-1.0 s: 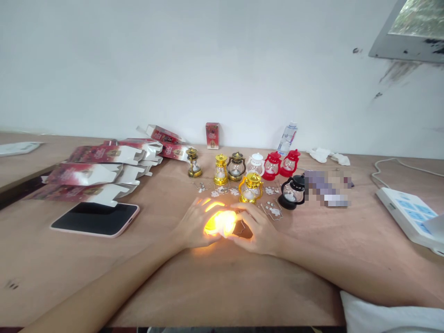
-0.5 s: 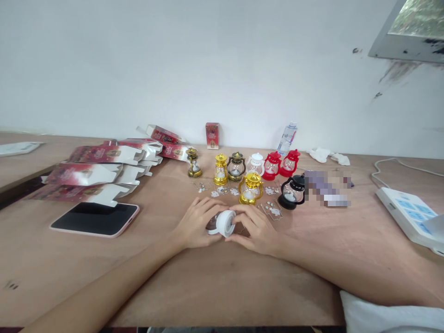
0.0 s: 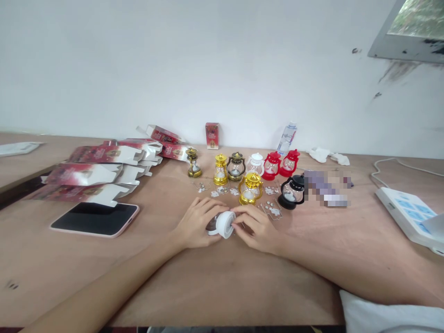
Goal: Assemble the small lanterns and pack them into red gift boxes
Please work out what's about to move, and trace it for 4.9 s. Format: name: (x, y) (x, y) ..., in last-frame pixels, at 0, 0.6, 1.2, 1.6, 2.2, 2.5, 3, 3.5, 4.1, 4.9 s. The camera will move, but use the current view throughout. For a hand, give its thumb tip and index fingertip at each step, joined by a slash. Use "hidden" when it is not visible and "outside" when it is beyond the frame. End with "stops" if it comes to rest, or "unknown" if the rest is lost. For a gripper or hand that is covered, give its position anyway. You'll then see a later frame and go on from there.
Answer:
small white lantern: (221, 224) (222, 224) (221, 224) (221, 223) (220, 224) (220, 221) (211, 205) (209, 205) (213, 211) (217, 216)
left hand: (222, 231)/(229, 212) (223, 230)/(228, 213) (222, 231)/(228, 213) (222, 230)/(229, 212) (224, 230)/(228, 212) (221, 226)/(226, 210) (214, 209)/(216, 195) (217, 212)/(214, 198) (218, 215)/(212, 202) (221, 215)/(220, 211)
right hand: (237, 224)/(234, 226) (237, 227)/(233, 227) (237, 227)/(232, 226) (237, 227)/(232, 226) (238, 225)/(234, 226) (238, 224)/(232, 224) (237, 219)/(232, 219) (238, 219)/(230, 219) (246, 220)/(235, 224) (239, 217)/(239, 216)

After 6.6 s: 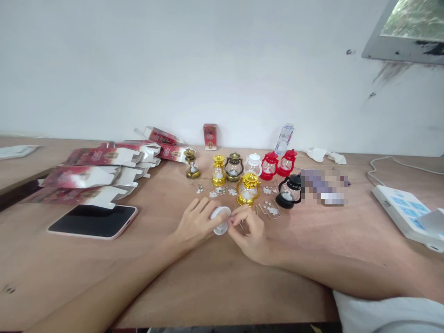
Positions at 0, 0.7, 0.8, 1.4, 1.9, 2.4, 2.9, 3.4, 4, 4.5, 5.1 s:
small white lantern: (219, 220) (219, 220) (219, 220) (221, 220) (220, 219) (220, 220) (217, 233) (200, 204) (202, 197) (209, 203) (211, 205)
thin wire lantern handle: (225, 227) (225, 227) (225, 227) (225, 227) (225, 227) (225, 227) (225, 227) (225, 227) (219, 228) (226, 220) (231, 214)
left hand: (222, 213)/(224, 214) (215, 213)/(222, 217) (219, 213)/(223, 215) (222, 212)/(225, 209) (223, 215)/(224, 207) (223, 217)/(224, 208) (221, 228)/(224, 226) (213, 206)/(202, 192) (199, 184)/(195, 186) (207, 190)/(207, 193) (207, 191)/(209, 195)
right hand: (231, 223)/(234, 228) (233, 225)/(233, 233) (232, 225)/(233, 234) (232, 224)/(233, 235) (231, 222)/(231, 229) (229, 219)/(232, 221) (220, 239)/(226, 220) (224, 229)/(225, 222) (230, 232)/(224, 236) (240, 215)/(238, 218) (241, 209)/(240, 213)

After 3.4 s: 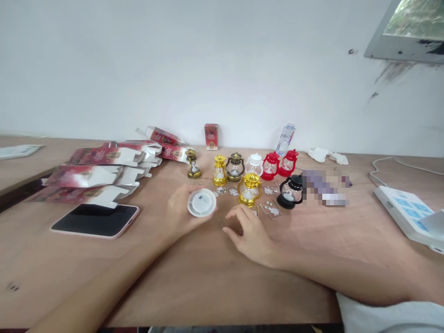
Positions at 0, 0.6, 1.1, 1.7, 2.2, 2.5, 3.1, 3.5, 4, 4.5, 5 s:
small white lantern: (201, 203) (203, 197) (210, 203) (212, 205) (212, 206) (211, 206) (211, 209) (211, 208) (212, 205) (206, 201) (219, 201)
thin wire lantern handle: (225, 225) (221, 227) (228, 220) (233, 214) (233, 214) (233, 209) (233, 211) (233, 209) (235, 202) (222, 219) hidden
left hand: (214, 206)/(203, 191) (200, 184)/(196, 186) (208, 190)/(208, 193) (208, 191)/(210, 194) (209, 191)/(210, 194) (209, 191)/(210, 194) (211, 193)/(210, 197) (209, 192)/(208, 195) (210, 193)/(207, 194) (201, 186)/(201, 191) (206, 193)/(217, 193)
right hand: (225, 228)/(226, 222) (231, 231)/(225, 236) (241, 215)/(239, 218) (243, 209)/(241, 213) (242, 210)/(241, 214) (243, 208)/(241, 212) (241, 209)/(240, 210) (241, 207)/(240, 209) (243, 204)/(242, 205) (230, 252)/(221, 251) (227, 239)/(210, 230)

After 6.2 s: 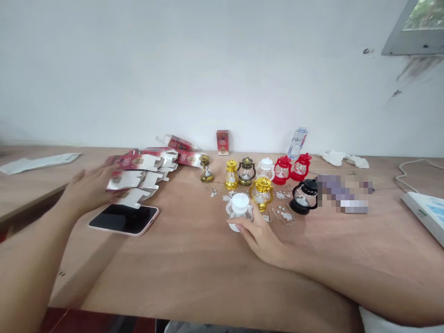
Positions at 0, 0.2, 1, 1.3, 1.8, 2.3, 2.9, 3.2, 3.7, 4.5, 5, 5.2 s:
red gift box with white flaps: (117, 179) (116, 179) (108, 174) (162, 140) (233, 126) (230, 126) (233, 128) (234, 136) (217, 119) (220, 117) (223, 111) (225, 113)
left hand: (125, 184)/(121, 169) (127, 182)/(127, 171) (121, 176)/(112, 167) (172, 156)/(158, 126) (225, 144)/(229, 116) (222, 147)/(237, 118) (228, 152)/(237, 123) (229, 161)/(240, 133) (231, 153)/(221, 102) (230, 152)/(219, 104) (234, 144)/(222, 101) (231, 143)/(225, 104)
right hand: (241, 226)/(228, 223) (242, 227)/(232, 218) (246, 250)/(233, 250) (230, 183)/(235, 154) (256, 126)/(243, 111) (244, 135)/(235, 126) (245, 138)/(236, 127) (243, 146)/(233, 133) (234, 138)/(227, 119) (238, 138)/(230, 141) (234, 128)/(240, 125) (235, 129)/(240, 104)

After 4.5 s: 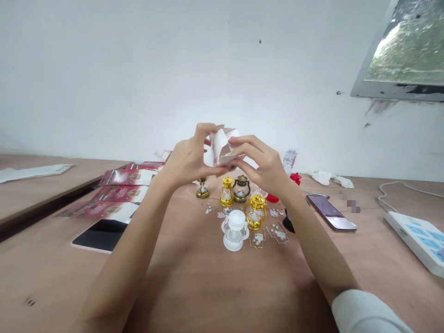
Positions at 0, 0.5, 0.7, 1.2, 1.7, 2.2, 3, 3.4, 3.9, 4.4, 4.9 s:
left hand: (228, 171)/(220, 131) (232, 164)/(223, 130) (229, 163)/(226, 132) (229, 161)/(239, 134) (230, 162)/(236, 145) (232, 164)/(235, 148) (231, 164)/(228, 151) stops
right hand: (236, 159)/(228, 162) (233, 151)/(238, 149) (233, 152)/(238, 133) (233, 158)/(232, 136) stops

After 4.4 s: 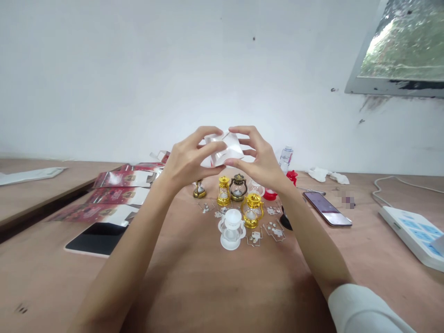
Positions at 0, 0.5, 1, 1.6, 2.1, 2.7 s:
red gift box with white flaps: (224, 148) (224, 148) (224, 149) (225, 148) (224, 149) (217, 159)
left hand: (225, 163)/(225, 150) (225, 163)/(224, 150) (223, 163)/(221, 154) (224, 161)/(226, 147) (226, 165)/(234, 140) (221, 162)/(228, 144)
right hand: (223, 162)/(228, 134) (224, 162)/(229, 134) (223, 162)/(227, 135) (225, 162)/(228, 134) (224, 161)/(229, 134) (222, 177)/(220, 139)

